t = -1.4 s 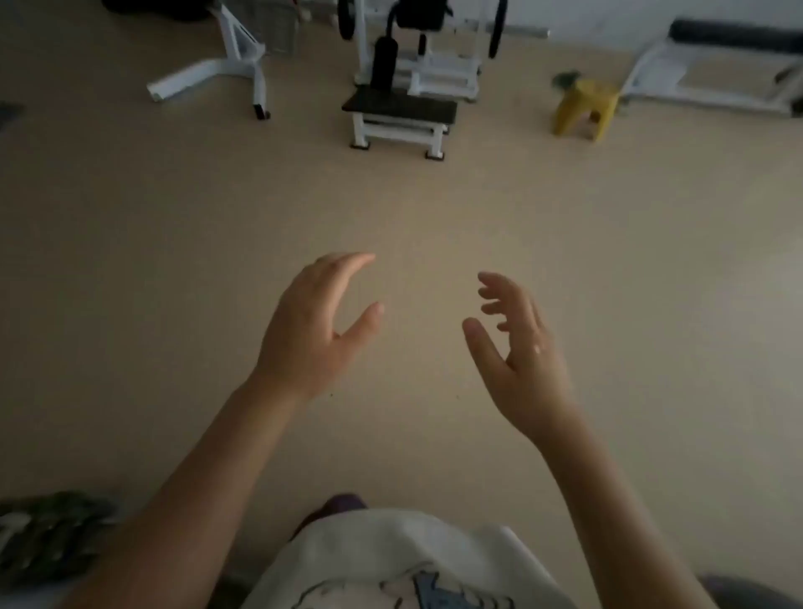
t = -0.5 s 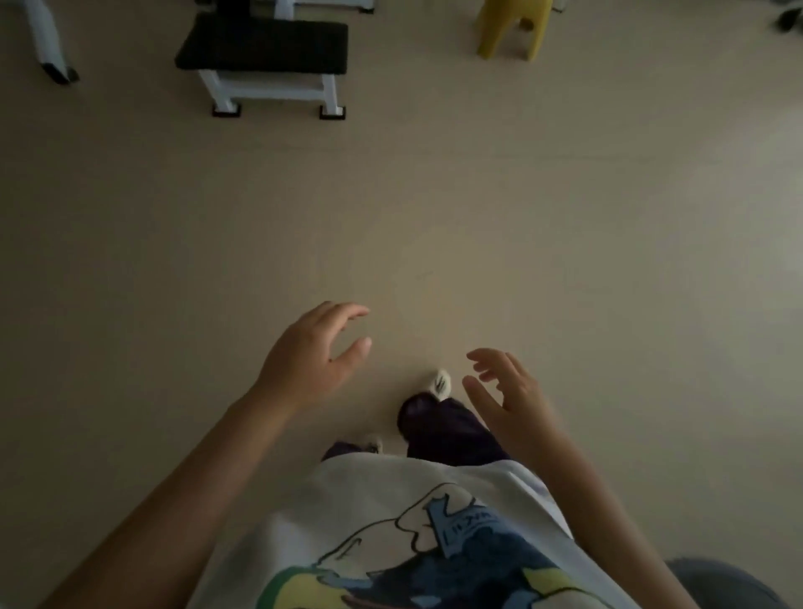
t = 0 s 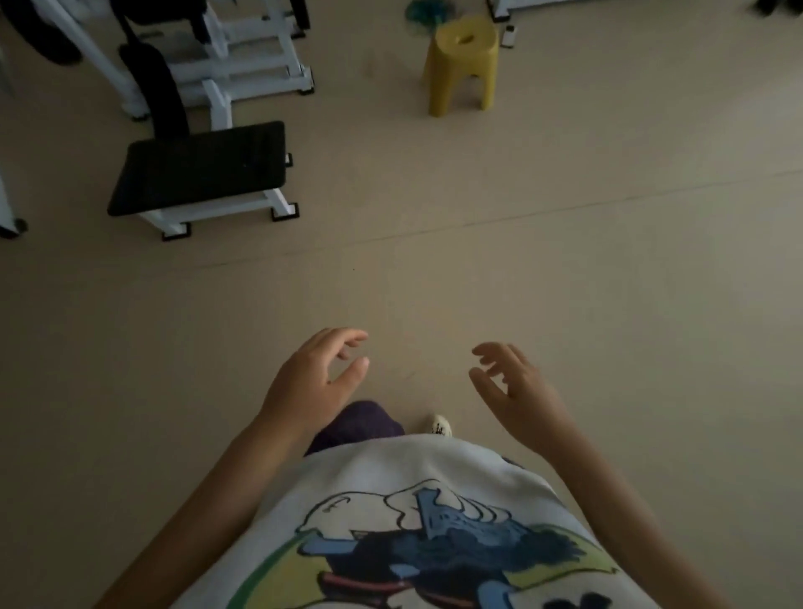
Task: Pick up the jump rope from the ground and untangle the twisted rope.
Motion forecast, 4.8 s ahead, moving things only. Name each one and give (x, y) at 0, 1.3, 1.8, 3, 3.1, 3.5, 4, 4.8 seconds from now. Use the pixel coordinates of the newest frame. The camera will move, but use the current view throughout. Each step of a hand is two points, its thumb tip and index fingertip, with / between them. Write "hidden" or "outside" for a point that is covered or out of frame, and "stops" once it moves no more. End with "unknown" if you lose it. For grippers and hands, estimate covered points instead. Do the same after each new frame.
left hand: (365, 359)/(368, 340) outside outside outside outside outside outside outside
right hand: (473, 372)/(471, 354) outside outside outside outside outside outside outside

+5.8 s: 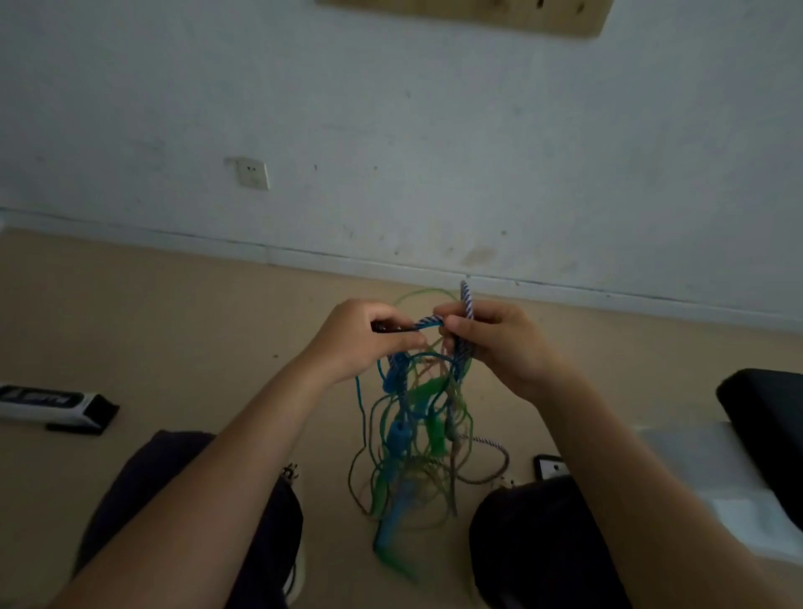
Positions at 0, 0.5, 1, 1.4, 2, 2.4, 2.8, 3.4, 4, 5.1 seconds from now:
tangled bundle of green and blue jump ropes: (419, 408) (415, 403) (424, 428) (400, 424) (382, 422) (377, 430) (394, 431) (390, 425) (382, 422) (376, 421)
left hand: (427, 340)/(421, 330) (430, 324)/(421, 326) (432, 364)/(426, 345) (426, 362)/(426, 363) (394, 324)/(389, 330) (397, 323)/(388, 331) (405, 327)/(398, 327) (397, 320)/(396, 318) (380, 314)/(380, 318) (379, 313)/(379, 317)
right hand: (446, 325)/(437, 317) (439, 330)/(435, 335) (438, 329)/(443, 342) (452, 301)/(445, 311) (441, 318)/(435, 333) (411, 334)/(422, 336) (401, 350)/(404, 347) (412, 344)/(419, 339) (416, 332)/(415, 340) (421, 329)/(444, 325)

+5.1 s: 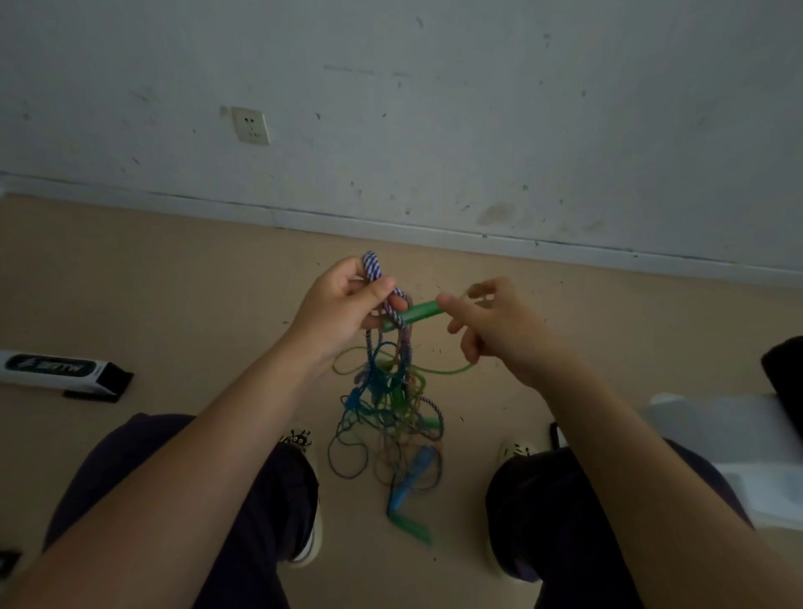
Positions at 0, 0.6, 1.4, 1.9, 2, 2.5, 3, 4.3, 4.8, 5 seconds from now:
tangled bundle of green and blue jump ropes: (389, 396) (379, 408) (375, 430) (373, 436) (372, 438) (380, 440) (382, 451) (396, 446) (407, 457) (400, 457)
left hand: (390, 279)/(390, 283) (375, 286)/(378, 302) (390, 352)/(378, 371) (425, 317)/(424, 338) (416, 323)/(418, 339) (405, 313)/(420, 323) (379, 374)/(380, 385) (365, 269)/(368, 291) (370, 283)/(379, 316) (392, 300)/(392, 333)
right hand: (438, 297)/(463, 291) (455, 289)/(449, 304) (460, 287)/(446, 292) (417, 315)/(413, 306) (420, 324)/(423, 338) (467, 273)/(438, 308) (478, 280)/(475, 300) (444, 344)/(442, 353) (445, 303)/(434, 317) (424, 313)/(421, 329)

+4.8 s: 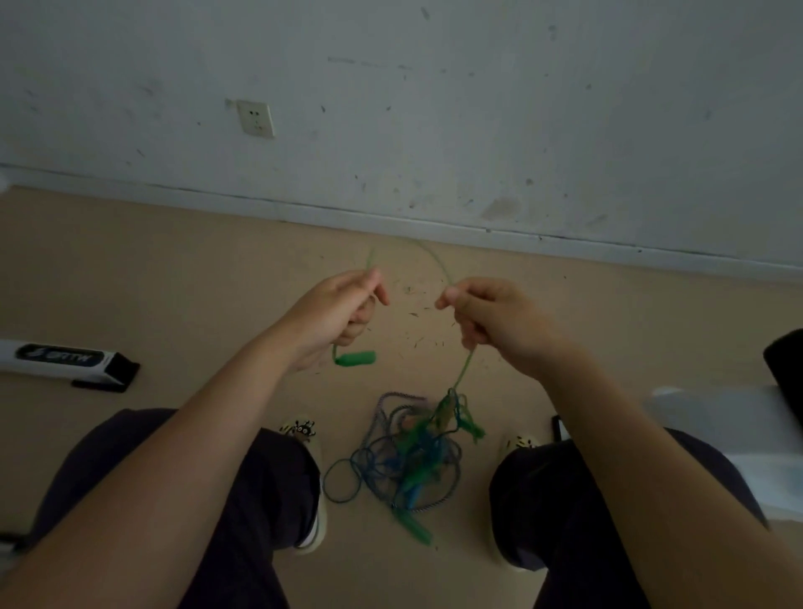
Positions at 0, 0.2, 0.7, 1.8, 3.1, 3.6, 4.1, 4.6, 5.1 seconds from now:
tangled bundle of green and blue jump ropes: (412, 442) (405, 441) (405, 435) (395, 434) (407, 407) (410, 390) (414, 386) (407, 387) (406, 387)
left hand: (376, 271)/(385, 304) (398, 288)/(398, 320) (415, 320)/(401, 323) (412, 269)/(426, 285) (434, 320)/(432, 306) (427, 301)/(424, 303) (417, 295)/(422, 301) (431, 311)/(418, 309) (408, 274)/(414, 288)
right hand: (450, 292)/(439, 306) (430, 300)/(426, 317) (482, 266)/(473, 281) (407, 346)/(400, 324) (449, 308)/(440, 309) (478, 276)/(475, 280) (431, 307)/(440, 310) (430, 321)/(418, 305) (424, 325)/(422, 310)

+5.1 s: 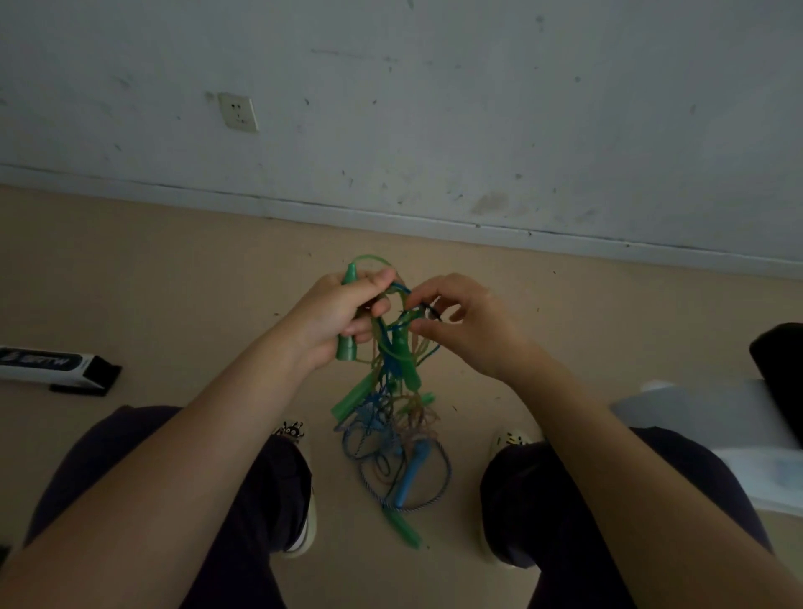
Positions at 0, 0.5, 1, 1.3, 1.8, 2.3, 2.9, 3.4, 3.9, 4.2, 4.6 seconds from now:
tangled bundle of green and blue jump ropes: (391, 389) (380, 383) (385, 385) (384, 385) (388, 393) (379, 381) (386, 383) (388, 386) (384, 395) (374, 395) (381, 393)
left hand: (392, 273)/(400, 287) (377, 279)/(375, 287) (386, 273)/(384, 282) (364, 276)/(359, 296) (397, 287)/(398, 289) (343, 268)/(340, 275) (393, 272)/(391, 277) (388, 268)/(386, 275) (397, 291)/(383, 290) (388, 286)/(375, 284) (378, 274)/(370, 274)
right hand: (409, 325)/(407, 311) (488, 260)/(483, 262) (424, 319)/(437, 330) (479, 254)/(465, 260) (425, 313)/(434, 306) (538, 248)/(523, 254) (405, 330)/(426, 325) (412, 325)/(425, 324) (417, 315)/(431, 319) (437, 328)/(441, 332) (411, 319)/(428, 322)

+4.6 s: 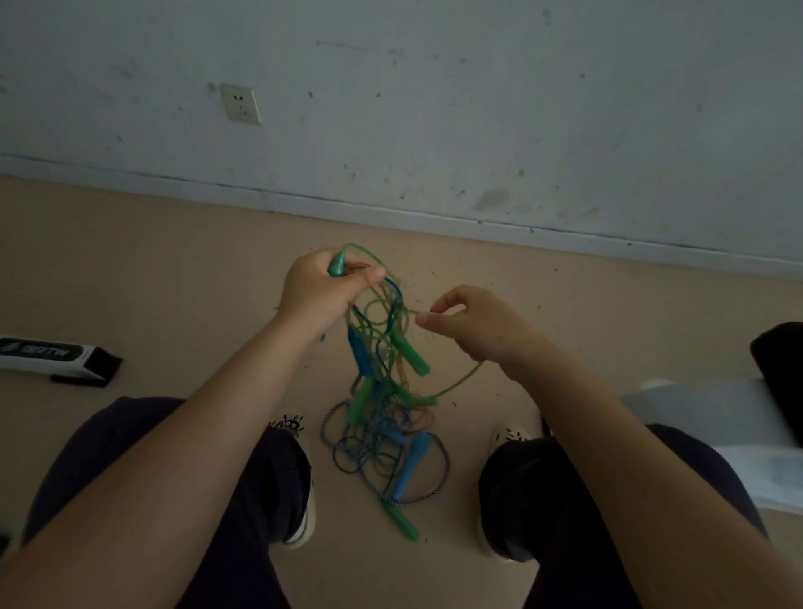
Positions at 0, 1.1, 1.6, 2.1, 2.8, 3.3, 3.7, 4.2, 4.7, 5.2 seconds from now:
tangled bundle of green and blue jump ropes: (383, 387) (392, 382) (390, 405) (391, 406) (388, 411) (389, 418) (387, 423) (384, 409) (384, 411) (390, 415)
left hand: (381, 268)/(373, 268) (376, 281)/(360, 301) (411, 314)/(403, 322) (402, 314)/(388, 322) (415, 318)/(403, 306) (414, 298)/(408, 310) (421, 344)/(413, 340) (413, 313)/(402, 316) (387, 334)/(381, 336) (424, 338)/(410, 329)
right hand: (414, 313)/(431, 316) (475, 264)/(464, 275) (453, 270)/(454, 286) (412, 334)/(428, 334) (430, 303)/(435, 307) (439, 309)/(444, 301) (416, 329)/(421, 331) (444, 283)/(434, 291) (462, 271)/(459, 284) (415, 315)/(423, 329)

